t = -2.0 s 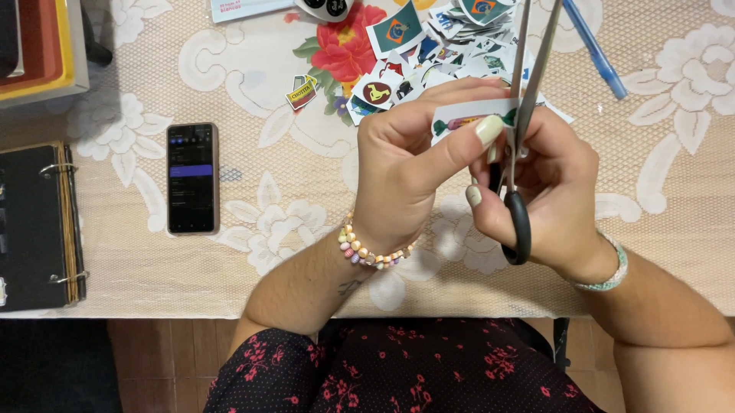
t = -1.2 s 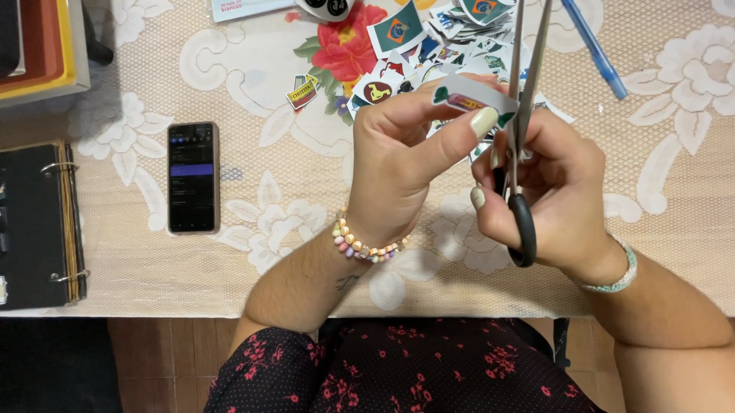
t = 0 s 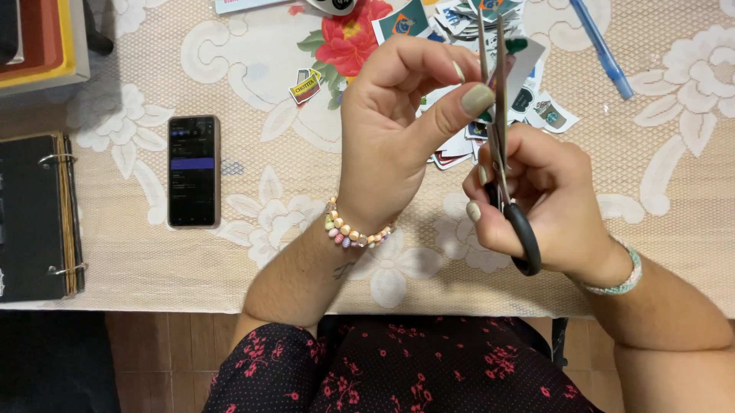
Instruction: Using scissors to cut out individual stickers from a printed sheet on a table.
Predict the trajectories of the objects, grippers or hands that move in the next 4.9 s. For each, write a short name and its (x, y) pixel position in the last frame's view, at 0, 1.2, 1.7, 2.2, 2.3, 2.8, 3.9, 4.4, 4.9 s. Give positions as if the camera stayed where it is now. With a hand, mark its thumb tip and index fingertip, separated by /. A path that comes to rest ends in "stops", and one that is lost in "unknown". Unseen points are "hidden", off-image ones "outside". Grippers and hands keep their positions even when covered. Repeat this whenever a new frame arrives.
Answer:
wrapped-candy sticker with green ends: (508, 76) (511, 81) (504, 90) (502, 91) (501, 91) (501, 90) (486, 110) (484, 110) (494, 119)
left hand: (482, 96)/(456, 84) (481, 113)/(480, 114) (480, 121)/(483, 122) (487, 121)/(486, 127) (487, 121)/(485, 127) (487, 122)/(486, 125) (477, 108)/(475, 112) (476, 106)/(473, 110) (487, 116)/(481, 126)

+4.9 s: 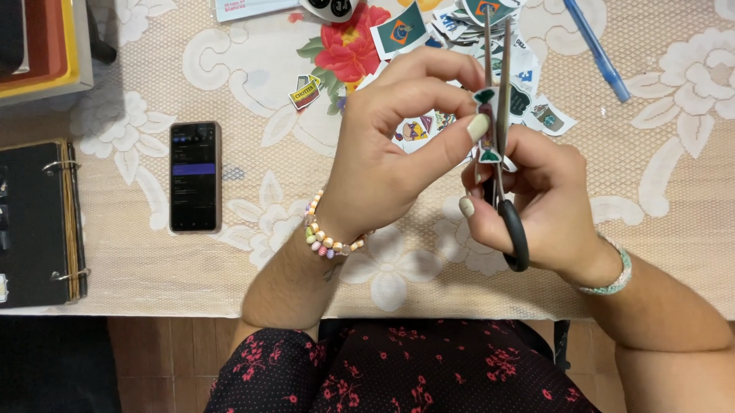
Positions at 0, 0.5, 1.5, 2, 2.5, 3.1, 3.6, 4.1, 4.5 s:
wrapped-candy sticker with green ends: (488, 124) (488, 131) (491, 144) (502, 150) (505, 151) (503, 152) (486, 152) stops
left hand: (481, 121)/(476, 131) (485, 128)/(478, 137) (486, 140)/(480, 150) (495, 144)/(494, 153) (498, 149)/(500, 150) (497, 150)/(493, 153) (482, 148)/(474, 153) (491, 153)/(477, 161) (484, 151)/(471, 157)
right hand: (465, 199)/(479, 177) (463, 197)/(497, 109) (473, 200)/(507, 118) (475, 199)/(507, 122) (475, 197)/(510, 129) (478, 198)/(509, 139) (476, 200)/(504, 145) (474, 203)/(500, 148) (476, 199)/(497, 160)

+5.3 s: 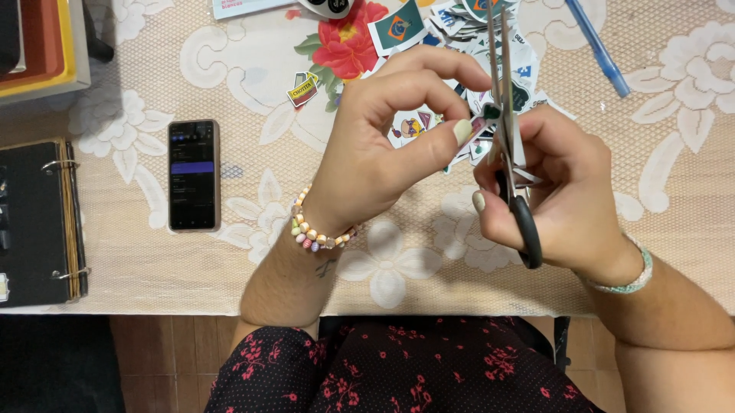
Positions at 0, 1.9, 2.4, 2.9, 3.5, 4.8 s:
black-handled scissors: (508, 142) hidden outside (576, 149) (588, 104) (456, 181)
wrapped-candy sticker with green ends: (473, 133) (303, 100) (301, 107) stops
rectangular portrait sticker with blue lettering: hidden (398, 158) (398, 158) (398, 158) (409, 163) (426, 211)
left hand: (471, 126)/(464, 134) (294, 102)/(294, 97) (279, 96)/(284, 91) (314, 102)/(319, 98) (404, 175)/(393, 177) (222, 236)/(211, 231)

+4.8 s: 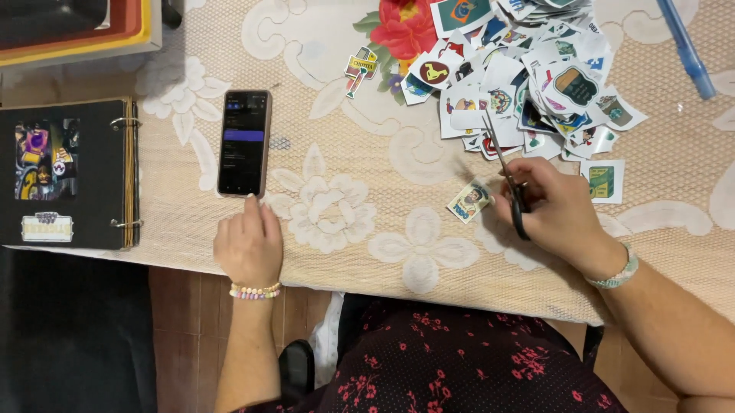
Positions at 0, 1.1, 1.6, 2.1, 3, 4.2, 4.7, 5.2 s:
black-handled scissors: (505, 172) (510, 168) (521, 160) (519, 161) (520, 170) (562, 217) (553, 214) (551, 211)
rectangular portrait sticker with blue lettering: (470, 201) (470, 201) (471, 203) (472, 204) (487, 193) (527, 136) (504, 134) (501, 131)
left hand: (266, 205)/(256, 198) (406, 229)/(396, 238) (469, 222)/(460, 197) (467, 205)/(476, 176) (482, 201)/(490, 189) (553, 139)/(546, 131) (526, 141)/(525, 138) (524, 140)/(520, 135)
right hand: (493, 198)/(506, 172) (500, 193)/(512, 168) (507, 185)/(523, 160) (503, 186)/(518, 162) (494, 197)/(510, 171) (516, 246)/(539, 237) (500, 246)/(533, 243) (499, 246)/(534, 240)

